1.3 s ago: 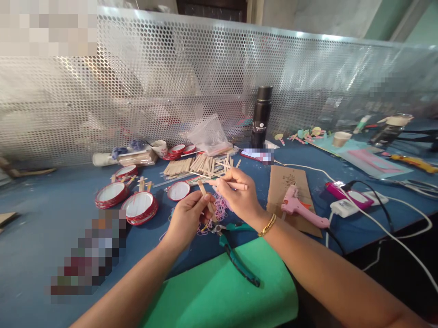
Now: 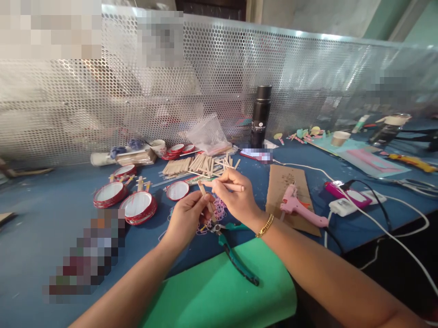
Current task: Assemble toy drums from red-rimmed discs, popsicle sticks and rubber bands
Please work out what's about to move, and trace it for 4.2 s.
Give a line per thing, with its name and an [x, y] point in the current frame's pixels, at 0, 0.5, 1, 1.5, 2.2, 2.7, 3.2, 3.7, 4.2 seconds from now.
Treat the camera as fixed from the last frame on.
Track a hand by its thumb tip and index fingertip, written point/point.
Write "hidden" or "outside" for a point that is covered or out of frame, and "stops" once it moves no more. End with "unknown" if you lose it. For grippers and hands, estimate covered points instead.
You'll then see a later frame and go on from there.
wooden popsicle stick: [206, 198] [206, 197] [208, 198] [206, 197] [205, 197] [199, 198] [190, 193] [188, 187] [173, 185]
peach marker pen: [226, 186] [229, 183] [225, 185] [226, 186] [225, 186] [241, 166] [231, 166] [239, 162] [236, 167]
left hand: [217, 194]/[213, 206] [216, 194]/[213, 205] [217, 194]/[214, 205] [217, 194]/[214, 205] [216, 193]/[211, 204] [207, 188]/[207, 195] [197, 182]/[196, 192] [197, 181]/[196, 191] [184, 179]/[184, 182]
right hand: [216, 180]/[220, 190] [217, 179]/[221, 188] [215, 180]/[220, 190] [216, 180]/[221, 189] [215, 181]/[221, 191] [235, 162]/[231, 162] [237, 178]/[233, 173] [241, 174]/[236, 169] [239, 177]/[234, 171]

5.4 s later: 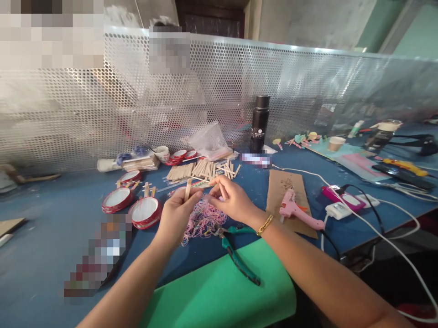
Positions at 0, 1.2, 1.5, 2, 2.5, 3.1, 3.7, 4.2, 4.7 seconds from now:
wooden popsicle stick: [188, 192] [193, 193] [193, 194] [183, 190] [185, 189] [183, 190] [185, 191] [188, 192] [196, 194]
peach marker pen: [222, 189] [229, 184] [229, 184] [228, 180] [219, 191] [218, 188] [245, 185] hidden hidden
pink marker pen: [240, 197] [240, 197] [240, 197] [240, 197] [240, 197] [240, 197] [240, 197] [227, 185] [221, 186]
left hand: [205, 191]/[202, 194] [205, 202]/[198, 207] [203, 203]/[205, 199] [199, 186]/[191, 195] [203, 187]/[192, 199] [204, 187]/[201, 186] [201, 189]/[201, 189] [205, 189]/[203, 186] [215, 195]/[209, 204]
right hand: [207, 200]/[210, 187] [213, 196]/[217, 185] [213, 194]/[218, 183] [223, 179]/[210, 176] [212, 191]/[217, 194] [212, 187]/[214, 191] [240, 189]/[244, 189] [232, 191]/[232, 193] [222, 177]/[226, 184]

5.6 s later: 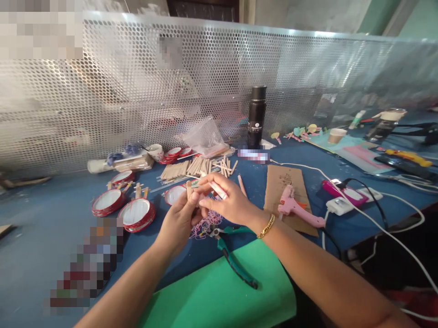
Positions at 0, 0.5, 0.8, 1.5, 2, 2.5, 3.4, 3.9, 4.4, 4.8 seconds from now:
wooden popsicle stick: [190, 195] [194, 203] [194, 200] [204, 207] stops
pink marker pen: [217, 189] [228, 170] [229, 177] [220, 196] [218, 196] [216, 197] [223, 190] [222, 191] [217, 195] [218, 194]
left hand: [202, 192]/[205, 198] [202, 192]/[204, 200] [201, 193]/[206, 199] [214, 199]/[212, 210] [214, 200]/[213, 210] [214, 200]/[210, 212] stops
right hand: [197, 201]/[198, 190] [234, 183]/[229, 181] [219, 178]/[216, 175] [211, 193]/[215, 200] [209, 194]/[215, 200] [206, 195]/[213, 201] [215, 188]/[219, 196] [213, 188]/[216, 198] [209, 192]/[213, 200] [210, 192]/[215, 199]

